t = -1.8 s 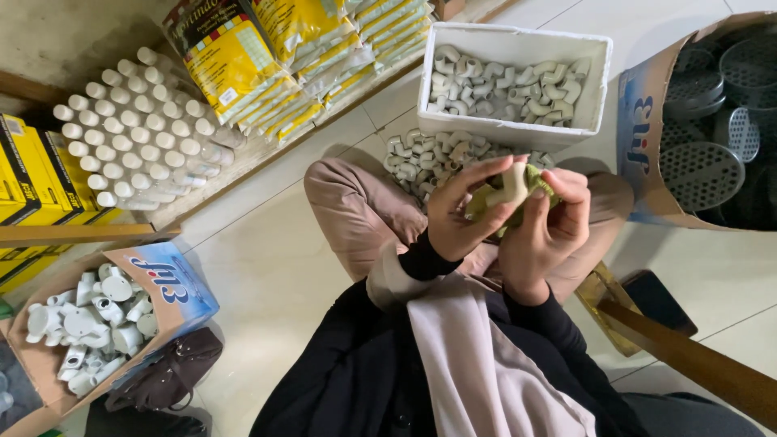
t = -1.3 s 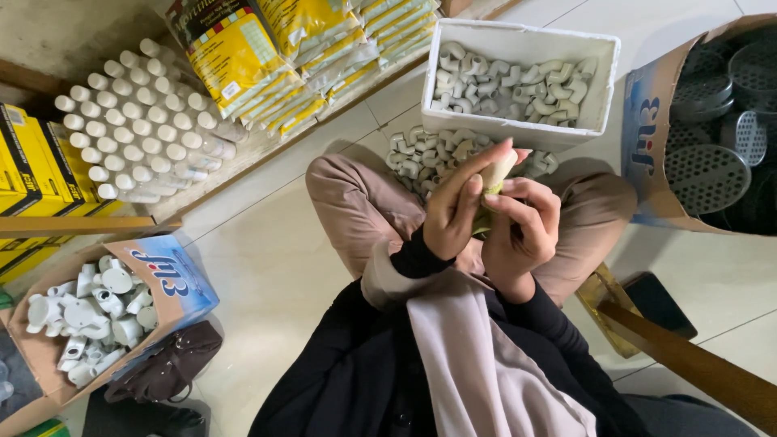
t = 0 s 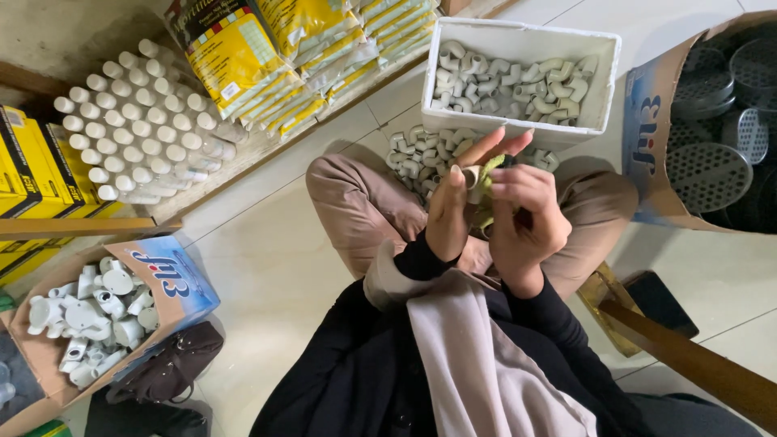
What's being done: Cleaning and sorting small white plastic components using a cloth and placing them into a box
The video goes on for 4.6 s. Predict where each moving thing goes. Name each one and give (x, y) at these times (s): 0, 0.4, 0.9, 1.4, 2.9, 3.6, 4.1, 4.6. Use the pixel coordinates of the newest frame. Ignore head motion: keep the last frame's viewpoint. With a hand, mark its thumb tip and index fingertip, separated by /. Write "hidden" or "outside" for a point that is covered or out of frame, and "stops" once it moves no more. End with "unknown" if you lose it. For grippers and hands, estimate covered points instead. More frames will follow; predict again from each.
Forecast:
green cloth: (488, 188) (486, 189) (450, 190) (442, 228) (512, 221) (511, 223) (493, 229) (503, 206)
white plastic elbow fitting: (472, 178) (463, 184) (433, 153) (426, 177) hidden hidden hidden hidden
white plastic elbow fitting: hidden hidden hidden hidden hidden hidden (495, 86) (475, 157)
left hand: (455, 171)/(505, 131) (442, 155)/(482, 165) (416, 150)/(449, 136) (424, 160)/(419, 155) (491, 117)/(473, 114) (471, 109)/(471, 100) (501, 98)/(498, 65) (461, 176)/(471, 125)
right hand: (491, 181)/(499, 194) (491, 168)/(498, 171) (453, 186)/(458, 184) (429, 189)/(426, 181) (508, 194)/(493, 196) (511, 190)/(491, 193) (507, 235)/(492, 207) (526, 195)/(539, 190)

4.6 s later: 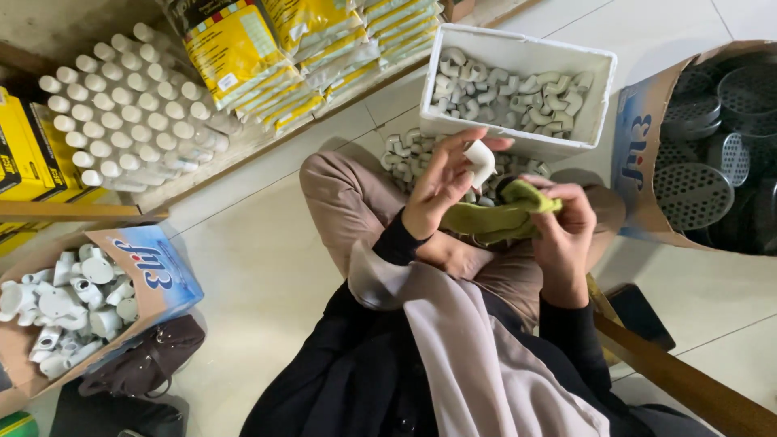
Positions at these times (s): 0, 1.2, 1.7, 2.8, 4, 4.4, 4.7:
green cloth: (504, 212) (489, 203) (485, 215) (486, 207) (470, 214) (471, 227) (460, 242)
white plastic elbow fitting: (481, 161) (470, 197) (465, 200) (470, 194) (451, 194) (448, 174) (458, 192)
left hand: (466, 179)/(478, 130) (466, 216)/(488, 162) (463, 217)/(492, 167) (451, 168)/(495, 172) (426, 161)/(461, 201) (422, 156)/(460, 155) (453, 183)/(455, 168)
right hand: (527, 202)/(540, 199) (510, 196)/(499, 176) (492, 212)/(500, 179) (492, 190)/(499, 186) (460, 205)/(484, 207) (468, 212)/(470, 186) (472, 211)/(466, 204)

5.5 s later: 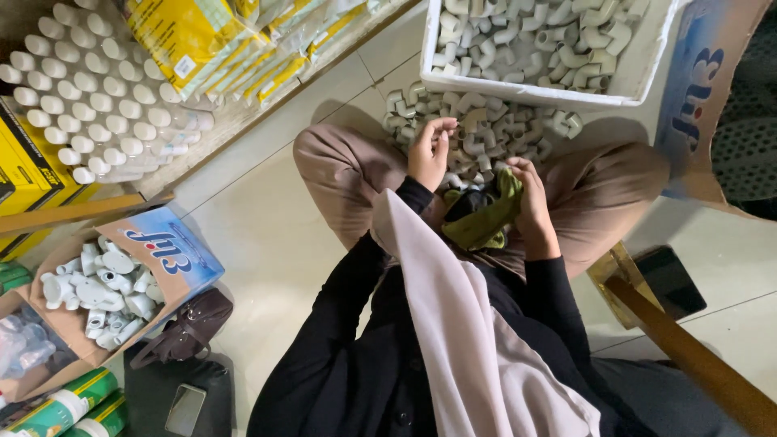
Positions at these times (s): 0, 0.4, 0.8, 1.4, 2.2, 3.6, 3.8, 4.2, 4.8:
green cloth: (486, 215) (504, 214) (504, 212) (499, 219) (508, 249) (485, 266) (466, 263) (460, 272) (473, 266)
white plastic elbow fitting: hidden hidden hidden (536, 80) (490, 223) (466, 270) (454, 225) (459, 270) (451, 254)
left hand: (443, 132)/(453, 121) (490, 49)/(498, 52) (480, 88)/(478, 96) (540, 84)/(553, 51) (481, 234)/(482, 203) (452, 242)/(492, 213) (429, 214)/(476, 160) (423, 249)/(508, 238) (416, 248)/(463, 220)
right hand: (515, 167)/(510, 160) (513, 184)/(504, 176) (510, 192)/(496, 182) (508, 213)/(499, 180) (538, 229)/(526, 214) (488, 236)/(487, 242) (461, 256)/(463, 253) (491, 249)/(486, 241) (471, 250)/(474, 252)

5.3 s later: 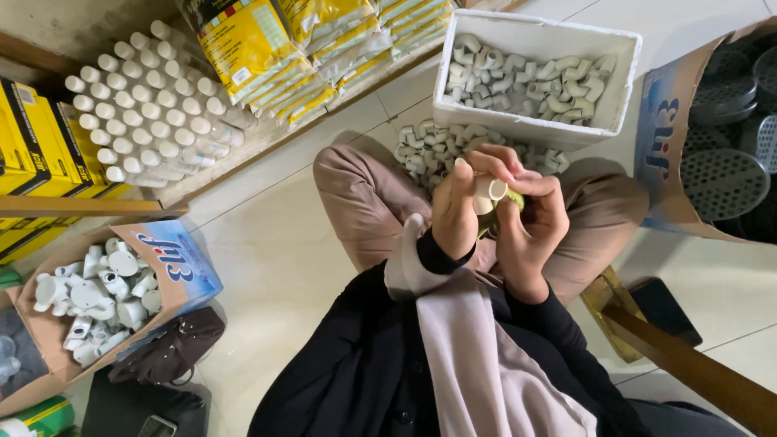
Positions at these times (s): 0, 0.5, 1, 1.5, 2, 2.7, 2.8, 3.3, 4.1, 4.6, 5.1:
green cloth: (500, 209) (510, 198) (488, 212) (484, 222) (453, 223) (457, 223) (459, 220) (489, 232) (510, 218) (509, 222) (554, 165)
white plastic elbow fitting: (488, 193) (492, 207) (475, 187) (468, 203) (436, 167) hidden hidden hidden hidden hidden hidden
white plastic elbow fitting: hidden hidden hidden hidden hidden hidden hidden hidden hidden (525, 90) (507, 159)
left hand: (455, 169)/(513, 183) (510, 161)/(535, 191) (470, 156)/(539, 142) (403, 208)/(430, 196) (425, 148)/(438, 129) (441, 158)/(438, 149) (436, 160)/(437, 150) (430, 117)/(441, 107) (497, 118)/(495, 122) (524, 113)/(537, 64) (510, 190)/(519, 125)
right hand: (501, 191)/(510, 190) (507, 176)/(505, 186) (484, 196)/(479, 202) (485, 194)/(483, 199) (454, 200)/(446, 175) (460, 182)/(457, 165) (461, 181)/(455, 163) (522, 204)/(514, 203) (510, 195)/(504, 197) (523, 197)/(514, 195) (583, 158)/(577, 152)

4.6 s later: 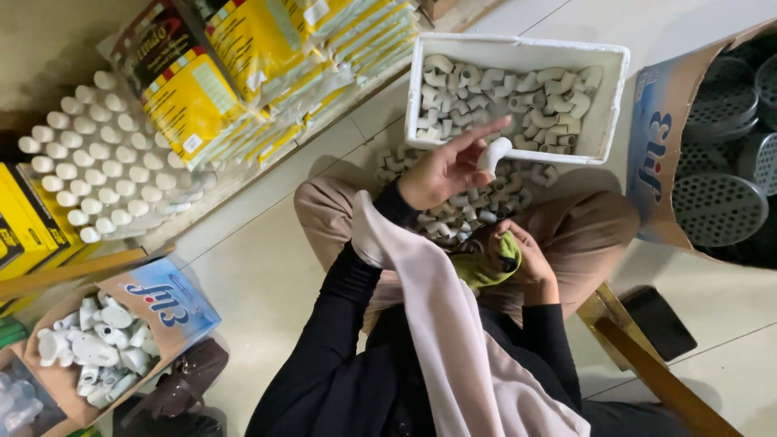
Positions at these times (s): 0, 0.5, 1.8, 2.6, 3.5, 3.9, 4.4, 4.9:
green cloth: (493, 260) (518, 280) (457, 333) (477, 313) (466, 308) (471, 315) (466, 302) (473, 300)
white plastic elbow fitting: (493, 154) (468, 266) (459, 295) (456, 312) (461, 279) (465, 279) (461, 297) (458, 290)
left hand: (492, 181)/(504, 125) (474, 300)/(479, 229) (459, 329)/(460, 270) (481, 337)/(481, 287) (472, 303)/(444, 239) (477, 304)/(431, 230) (485, 320)/(458, 258) (475, 316)/(450, 246)
right hand: (506, 233)/(497, 229) (548, 284)/(543, 265) (478, 311)/(456, 317) (496, 306)/(485, 285) (484, 297)/(468, 295) (499, 284)/(479, 279) (489, 277)/(485, 283) (484, 272)/(493, 275)

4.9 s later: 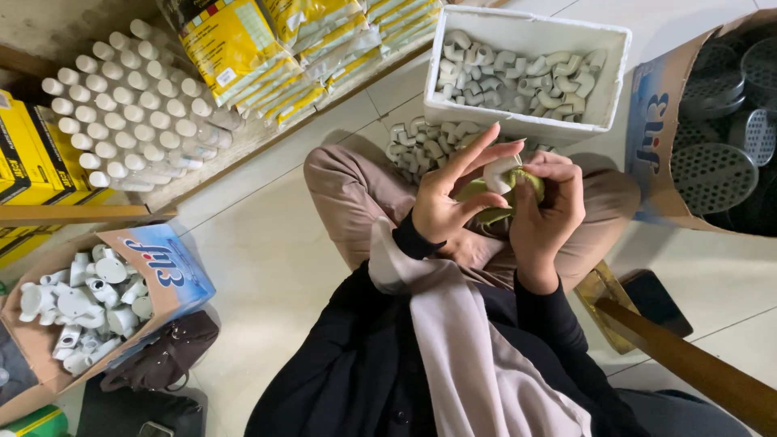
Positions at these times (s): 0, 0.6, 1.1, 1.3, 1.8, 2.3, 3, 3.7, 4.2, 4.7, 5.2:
green cloth: (507, 198) (502, 194) (499, 201) (503, 202) (506, 208) (485, 210) (494, 227) (490, 224) (498, 222) stops
white plastic elbow fitting: (499, 172) (493, 165) (496, 175) (493, 166) (495, 173) (503, 191) (501, 182) hidden hidden hidden hidden
left hand: (512, 202)/(496, 123) (503, 190)/(493, 128) (505, 203)/(508, 148) (487, 194)/(496, 143) (489, 194)/(504, 133) (502, 218)/(503, 168) (497, 201)/(497, 157) (484, 167)/(490, 152) (497, 85)/(505, 88) (493, 117)/(490, 115) (486, 120)/(480, 124)
right hand: (520, 167)/(528, 170) (505, 180)/(512, 177) (511, 178)/(497, 186) (503, 187)/(503, 178) (521, 165)/(512, 158) (517, 173)/(509, 164) (506, 192)/(500, 189) (503, 178)/(499, 182) (523, 183)/(509, 186) (512, 186)/(500, 189) (513, 184)/(499, 188)

